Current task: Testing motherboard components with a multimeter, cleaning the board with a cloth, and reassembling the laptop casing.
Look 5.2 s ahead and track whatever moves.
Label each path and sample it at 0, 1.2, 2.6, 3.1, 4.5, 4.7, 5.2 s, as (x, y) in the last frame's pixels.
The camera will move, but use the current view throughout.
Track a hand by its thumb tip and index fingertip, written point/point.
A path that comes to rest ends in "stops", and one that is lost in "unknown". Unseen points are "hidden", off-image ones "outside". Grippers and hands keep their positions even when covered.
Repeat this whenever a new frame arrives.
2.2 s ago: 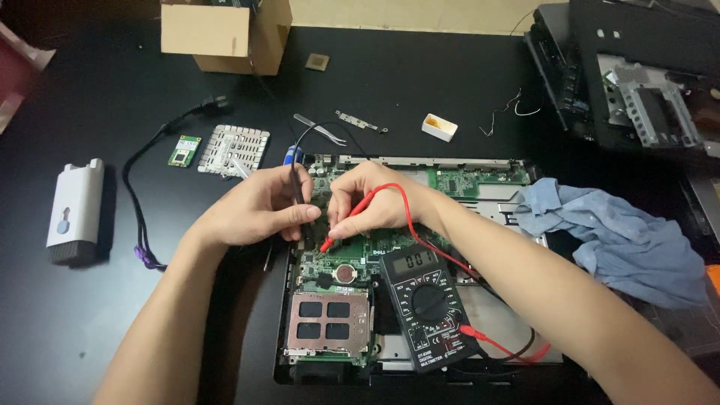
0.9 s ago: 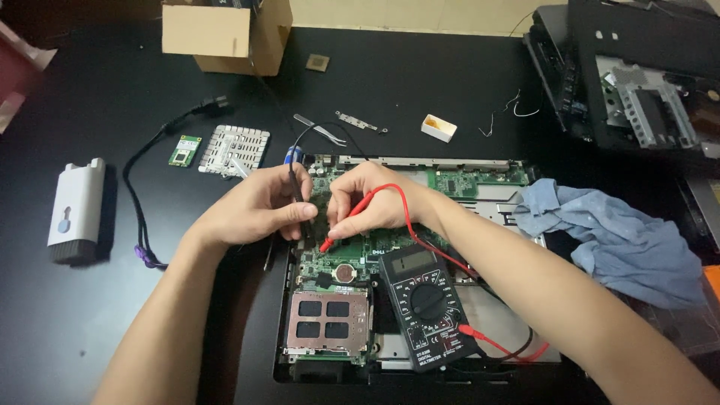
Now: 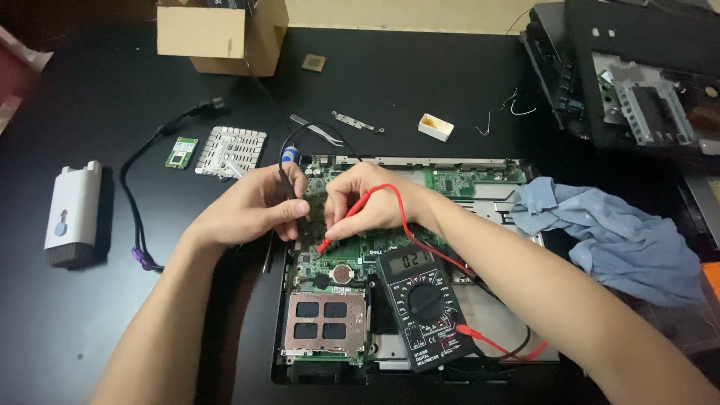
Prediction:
red multimeter probe: (344, 222) (346, 220) (375, 224) (455, 294) (431, 207) (398, 214) (364, 215)
black multimeter probe: (292, 202) (295, 203) (298, 213) (296, 215) (312, 198) (309, 196) (319, 203)
left hand: (309, 210)/(304, 204) (312, 215)/(307, 206) (315, 218)/(307, 212) (315, 218)/(303, 212) (334, 197)/(321, 195) (326, 199)/(316, 186) (331, 211)/(328, 192)
right hand: (327, 240)/(338, 225) (329, 238)/(337, 226) (338, 213)/(363, 219) (424, 322)/(452, 291) (439, 124)/(389, 192) (408, 113)/(360, 208) (354, 234)/(367, 211)

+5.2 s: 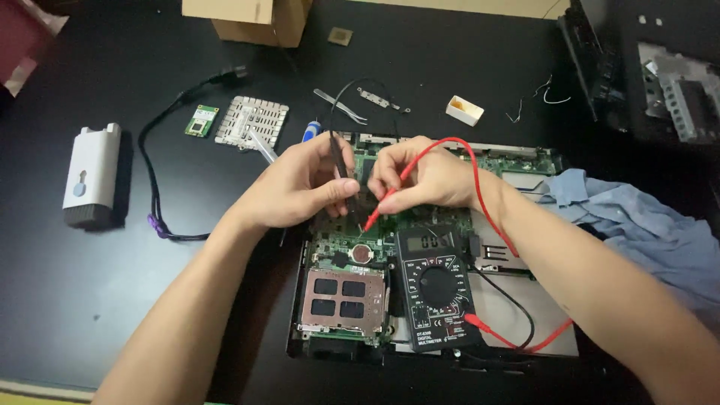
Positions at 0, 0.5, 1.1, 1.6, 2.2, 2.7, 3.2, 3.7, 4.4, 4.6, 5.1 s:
red multimeter probe: (389, 196) (377, 197) stops
left hand: (357, 189)/(354, 170) (365, 194)/(359, 185) (365, 198)/(359, 188) stops
right hand: (378, 215)/(392, 192) (370, 197)/(364, 196) (370, 203)/(365, 204) stops

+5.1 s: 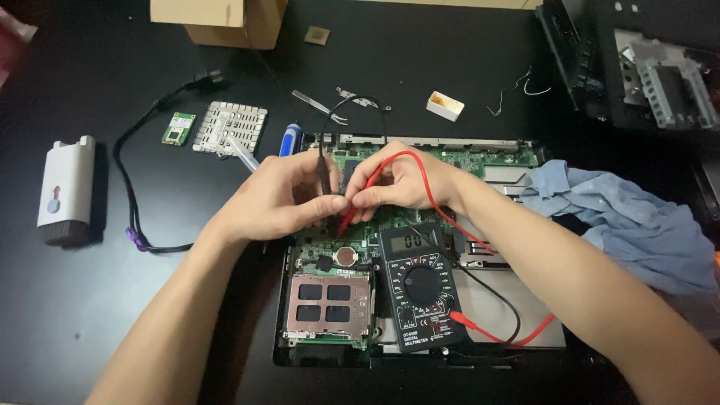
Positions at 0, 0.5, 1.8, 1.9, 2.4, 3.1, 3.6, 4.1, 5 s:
red multimeter probe: (358, 200) (360, 200) (366, 196) (366, 197) (366, 197) (365, 199) (378, 210) stops
black multimeter probe: (326, 190) (328, 190) (332, 189) (331, 190) (331, 189) (329, 189) (345, 210) stops
left hand: (345, 204)/(337, 195) (348, 206)/(337, 193) (351, 205)/(340, 196) (350, 205)/(339, 194) (351, 207)/(341, 195) (348, 209)/(337, 195) (370, 239)/(357, 215) (369, 232)/(356, 212) (365, 234)/(354, 212)
right hand: (349, 207)/(345, 207) (351, 205)/(344, 205) (357, 204)/(352, 206) (357, 203)/(352, 205) (354, 204)/(351, 206) (354, 205)/(352, 206) (363, 212)/(363, 213) stops

